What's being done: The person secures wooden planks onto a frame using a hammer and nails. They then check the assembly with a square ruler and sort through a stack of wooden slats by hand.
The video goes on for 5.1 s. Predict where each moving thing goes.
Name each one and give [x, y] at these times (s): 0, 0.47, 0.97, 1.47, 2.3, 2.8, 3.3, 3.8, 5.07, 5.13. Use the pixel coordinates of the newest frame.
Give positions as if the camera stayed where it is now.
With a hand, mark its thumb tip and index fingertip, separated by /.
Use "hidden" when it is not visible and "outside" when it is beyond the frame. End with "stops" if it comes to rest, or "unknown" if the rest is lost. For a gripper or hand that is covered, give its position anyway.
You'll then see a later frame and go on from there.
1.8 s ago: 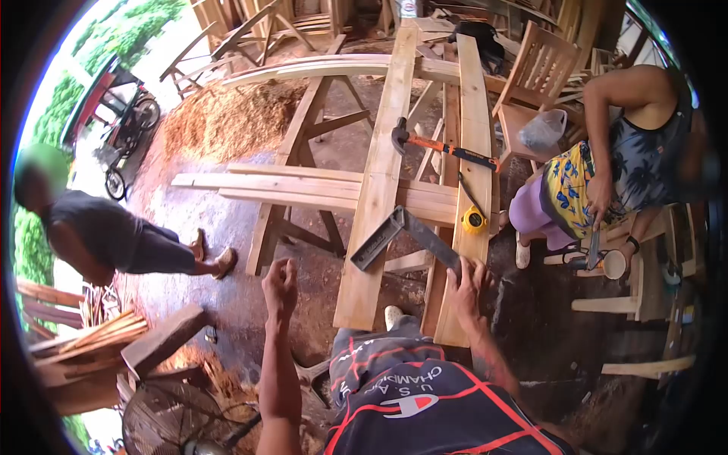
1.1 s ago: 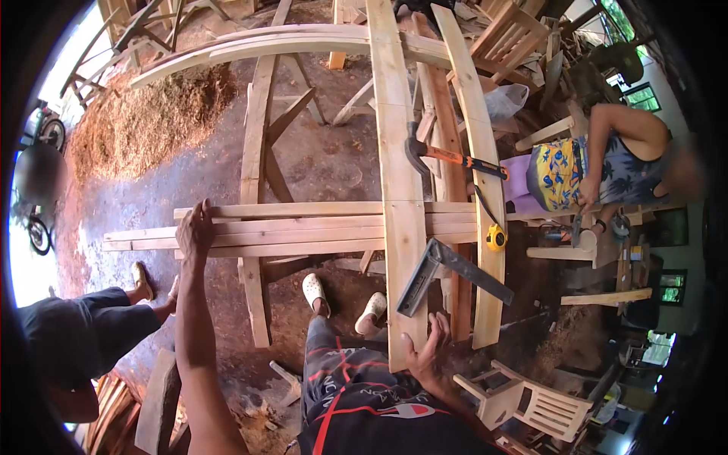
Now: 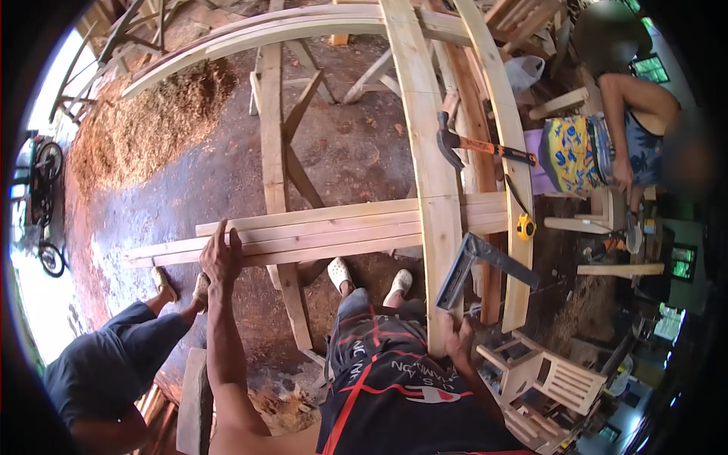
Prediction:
long narrow wooden slat: [350, 210] [362, 203] [372, 194] [372, 194] [372, 194] [372, 194] [372, 194] [372, 194] hidden hidden
left hand: [233, 229]/[225, 217] [232, 226]/[226, 215] [419, 276]/[422, 292] [522, 346]/[523, 338] [473, 343]/[481, 335] [429, 313]/[422, 303] [428, 313]/[423, 309] [374, 331]/[368, 323] [512, 294]/[507, 291] [519, 289]/[516, 284]
right hand: [447, 313]/[453, 315] [445, 315]/[455, 314] [468, 319]/[464, 312] [508, 325]/[498, 327] [492, 321]/[484, 328] [511, 328]/[504, 335] [528, 336]/[522, 340] [541, 343]/[535, 345] [605, 327]/[603, 324] [610, 320]/[609, 317]

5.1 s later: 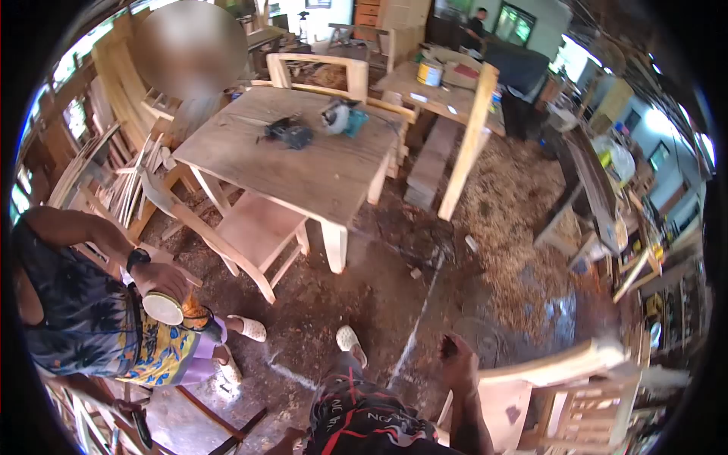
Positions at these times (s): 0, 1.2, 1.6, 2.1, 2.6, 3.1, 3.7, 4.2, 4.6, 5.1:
yellow pencil: hidden hidden hidden hidden [252, 429] [153, 333] hidden hidden hidden [119, 112]
left hand: [306, 429]/[304, 426] [386, 315]/[385, 319] [403, 359]/[403, 363] [411, 420]/[410, 416] outside outside [163, 331]/[165, 331] [99, 233]/[100, 230] [64, 185]/[65, 186] [77, 191]/[76, 192]
right hand: [451, 337]/[445, 334] [322, 140]/[317, 127] [594, 75]/[604, 33] unknown

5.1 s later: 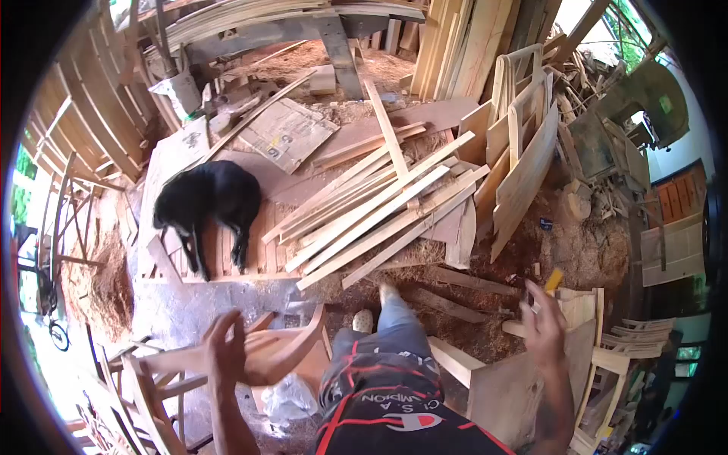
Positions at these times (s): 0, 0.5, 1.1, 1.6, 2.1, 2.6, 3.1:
yellow pencil: [553, 281] [340, 155] [331, 155] [328, 155] [351, 124] hidden hidden
short wooden slat: [373, 147] [373, 147] [373, 147] [366, 146] [373, 141] [257, 58] hidden
left hand: [238, 318]/[235, 309] [207, 390]/[188, 388] [200, 349]/[180, 353] [196, 359]/[184, 355] [199, 353]/[186, 343] [189, 350]/[175, 348] unknown
right hand: [528, 304]/[533, 282] [345, 166]/[340, 160] [339, 161]/[334, 159] [336, 163]/[334, 161] [350, 142]/[350, 138] outside unknown

